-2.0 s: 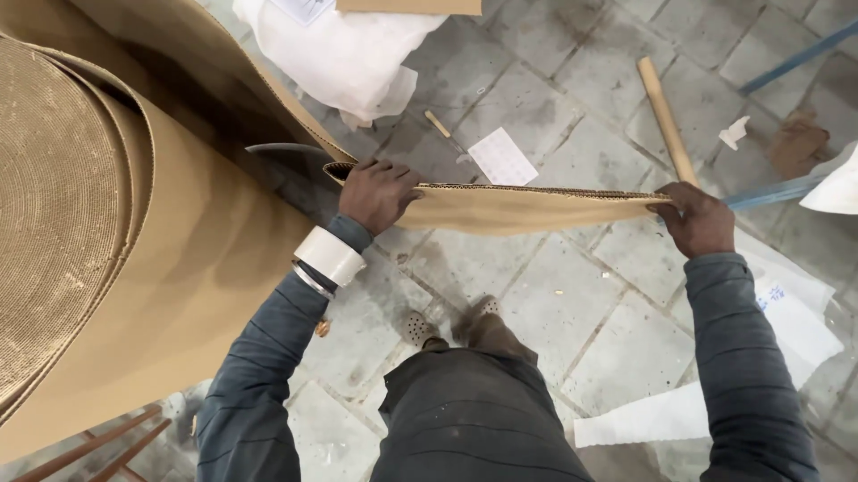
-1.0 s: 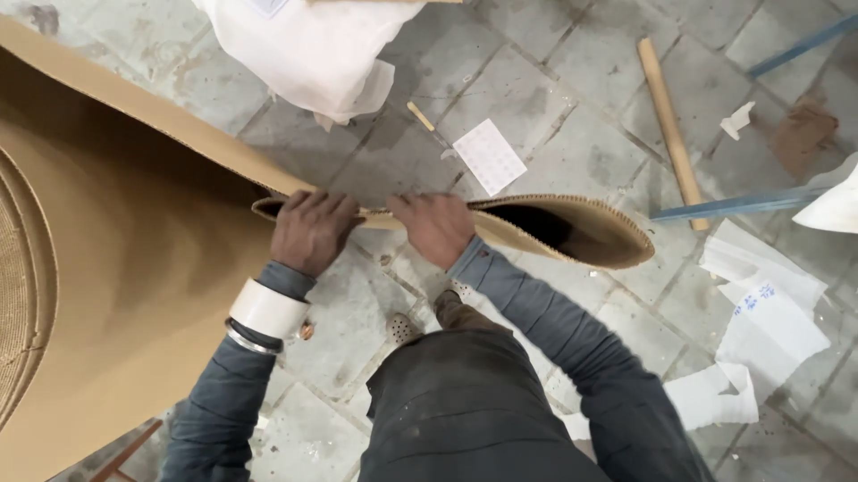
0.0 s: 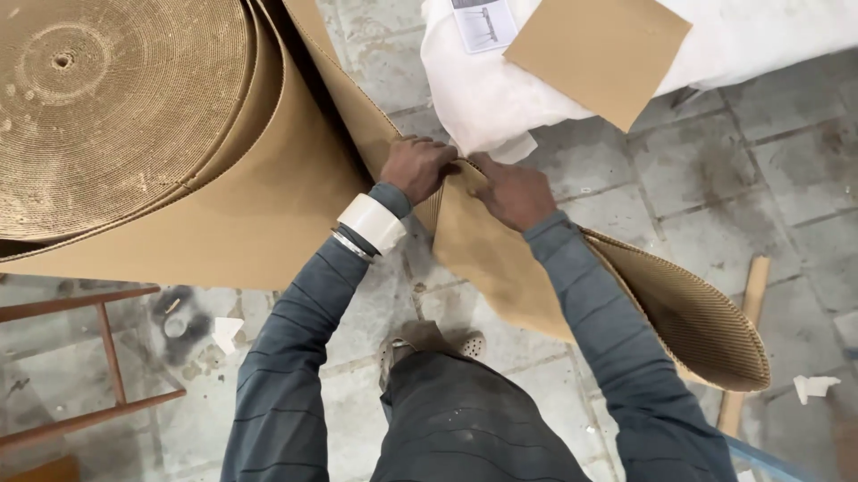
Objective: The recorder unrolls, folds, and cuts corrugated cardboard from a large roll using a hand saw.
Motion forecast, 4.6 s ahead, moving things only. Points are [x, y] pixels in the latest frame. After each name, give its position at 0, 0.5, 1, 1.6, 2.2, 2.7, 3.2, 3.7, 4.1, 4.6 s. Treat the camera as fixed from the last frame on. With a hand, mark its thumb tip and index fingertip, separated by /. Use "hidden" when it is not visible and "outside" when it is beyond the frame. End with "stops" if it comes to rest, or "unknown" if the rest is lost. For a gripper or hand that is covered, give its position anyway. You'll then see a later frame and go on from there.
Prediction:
folded corrugated cardboard sheet: [536, 274] [540, 284] [453, 297] [466, 297] [570, 311] [560, 315] [554, 301] [531, 287] [582, 313] [580, 279]
left hand: [457, 170]/[447, 163] [472, 144]/[459, 148] [476, 131]/[462, 136] [490, 181]/[497, 174] [581, 265]/[584, 261] [520, 255]/[526, 249] [468, 210]/[476, 207] [466, 214]/[470, 208] [475, 215]/[474, 206] [484, 207]/[479, 200]
right hand: [476, 186]/[477, 164] [475, 155]/[484, 153] [456, 157]/[461, 132] [514, 195]/[521, 181] [694, 393]/[706, 389] [688, 409]/[699, 401] [712, 420]/[724, 414] [545, 315]/[585, 257] [527, 250]/[534, 231] [473, 402]/[474, 393]

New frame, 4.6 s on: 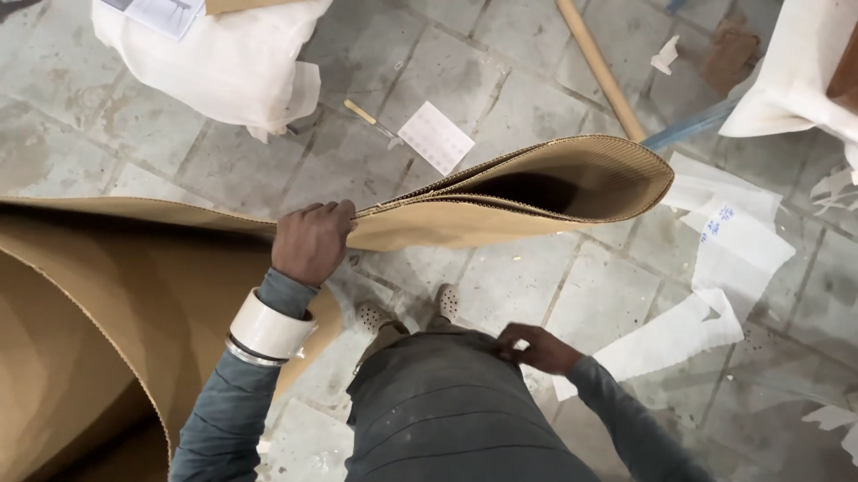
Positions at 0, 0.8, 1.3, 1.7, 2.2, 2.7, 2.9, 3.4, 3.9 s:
folded corrugated cardboard sheet: [476, 204] [486, 191] [486, 193] [497, 214] [484, 230] [491, 240] [496, 240] [511, 252] [422, 304]
left hand: [353, 222]/[344, 221] [361, 222]/[349, 219] [361, 222]/[351, 218] [368, 227]/[359, 215] [350, 227]/[345, 217] [335, 194]/[328, 192] [336, 180]/[331, 177] [348, 146]/[344, 149] [357, 136]/[347, 146]
right hand: [501, 353]/[496, 346] [513, 352]/[509, 354] [460, 302]/[453, 291] [412, 215]/[404, 205] [371, 224]/[367, 206] [379, 203]/[385, 188] [380, 198]/[385, 186] [362, 189]/[367, 175] [366, 179]/[348, 139]

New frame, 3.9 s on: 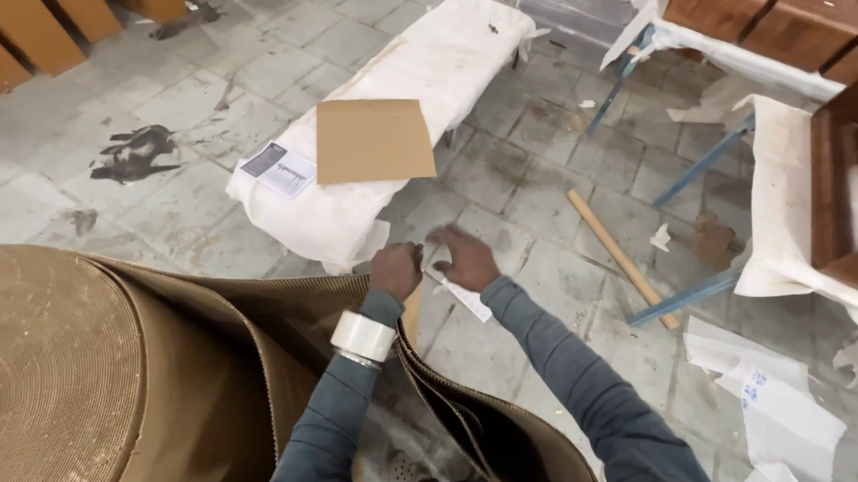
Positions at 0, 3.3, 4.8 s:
folded corrugated cardboard sheet: [449, 402] [518, 342] [539, 344]
left hand: [423, 249]/[413, 255] [214, 311]/[198, 310] unknown
right hand: [429, 277]/[422, 247] [673, 302]/[678, 289] [681, 318]/[698, 302]

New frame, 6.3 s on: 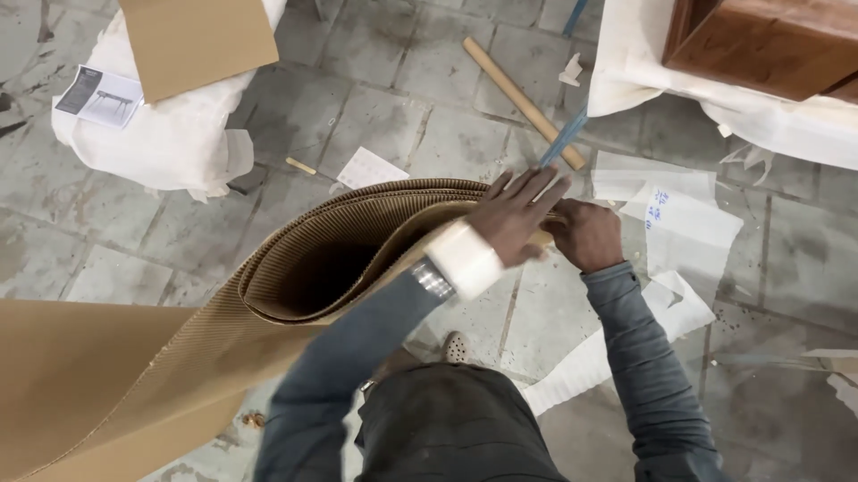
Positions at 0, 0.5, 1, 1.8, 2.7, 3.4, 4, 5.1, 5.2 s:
folded corrugated cardboard sheet: [382, 248] [398, 248] [410, 262] [409, 261] [395, 268] [397, 272] [416, 275] [427, 275] [448, 272]
left hand: [543, 251]/[557, 182] [478, 224]/[471, 213] [375, 266]/[358, 254] [372, 269]/[356, 259] [369, 272]/[357, 260] [370, 273]/[358, 261] [385, 269]/[382, 258] [346, 278]/[338, 269] [348, 276]/[343, 267]
right hand: [543, 226]/[550, 211] [551, 230]/[556, 217] [547, 232]/[550, 215] [549, 258]/[549, 187] [469, 270]/[475, 231] [473, 273]/[474, 240] [402, 285]/[390, 234] [399, 278]/[389, 248] [375, 274]/[364, 254]

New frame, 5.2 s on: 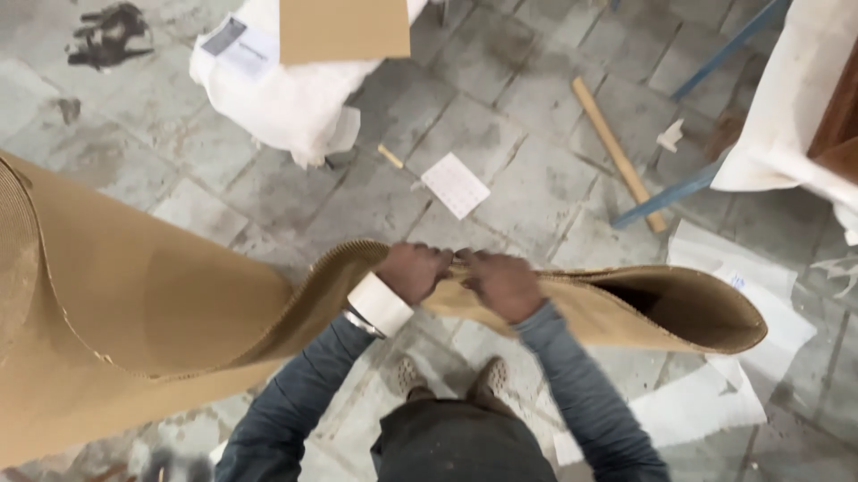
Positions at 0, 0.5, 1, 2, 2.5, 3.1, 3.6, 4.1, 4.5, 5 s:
folded corrugated cardboard sheet: [550, 301] [545, 294] [552, 291] [550, 305] [525, 310] [415, 365] [416, 280] [424, 239] [408, 242] [404, 245]
left hand: [444, 273]/[441, 263] [449, 269]/[442, 258] [447, 262]/[447, 254] [436, 254]/[437, 249] [412, 213]/[408, 216] [400, 220]/[396, 215] [377, 232]/[382, 226] [343, 214]/[344, 207] [329, 232]/[319, 214] [311, 241]/[299, 223]
right hand: [472, 280]/[466, 256] [468, 270]/[464, 254] [473, 265]/[468, 248] [465, 273]/[470, 248] [429, 241]/[441, 227] [411, 228]/[396, 192] [459, 191]/[464, 165] [535, 222]/[545, 207] [532, 227]/[540, 215] [541, 237]/[548, 222]

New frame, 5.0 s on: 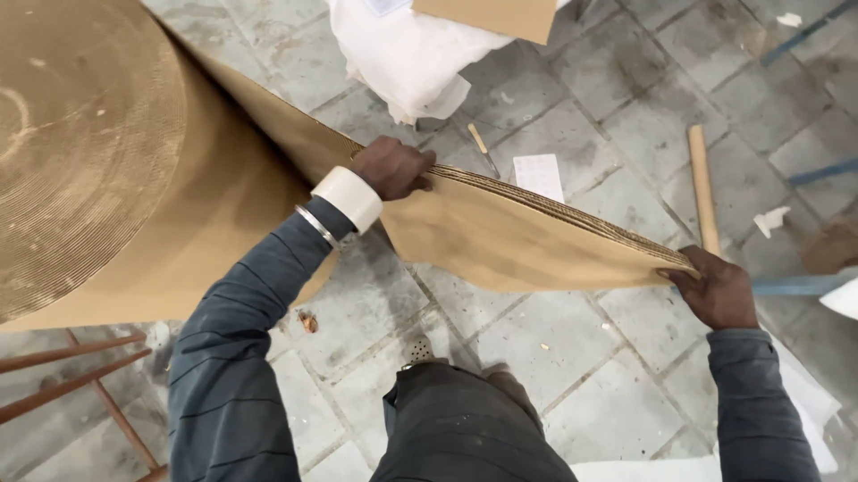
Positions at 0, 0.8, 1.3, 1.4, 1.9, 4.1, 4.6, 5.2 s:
folded corrugated cardboard sheet: [516, 230] [480, 212] [502, 219] [503, 208] [539, 226] hidden hidden [498, 248]
wooden-handled hand saw: [484, 149] [484, 149] [484, 149] [484, 149] [484, 149] [539, 161] [536, 163] [636, 189]
left hand: [425, 192]/[420, 169] [583, 247]/[591, 230] [619, 255]/[618, 247] [622, 260]/[620, 251] [717, 284]/[688, 260] unknown
right hand: [662, 273]/[676, 261] [636, 273]/[653, 261] [633, 271]/[638, 251] [624, 277]/[628, 256] [644, 295]/[640, 274] [539, 164]/[539, 155] [540, 162]/[541, 158] [632, 187]/[629, 189]

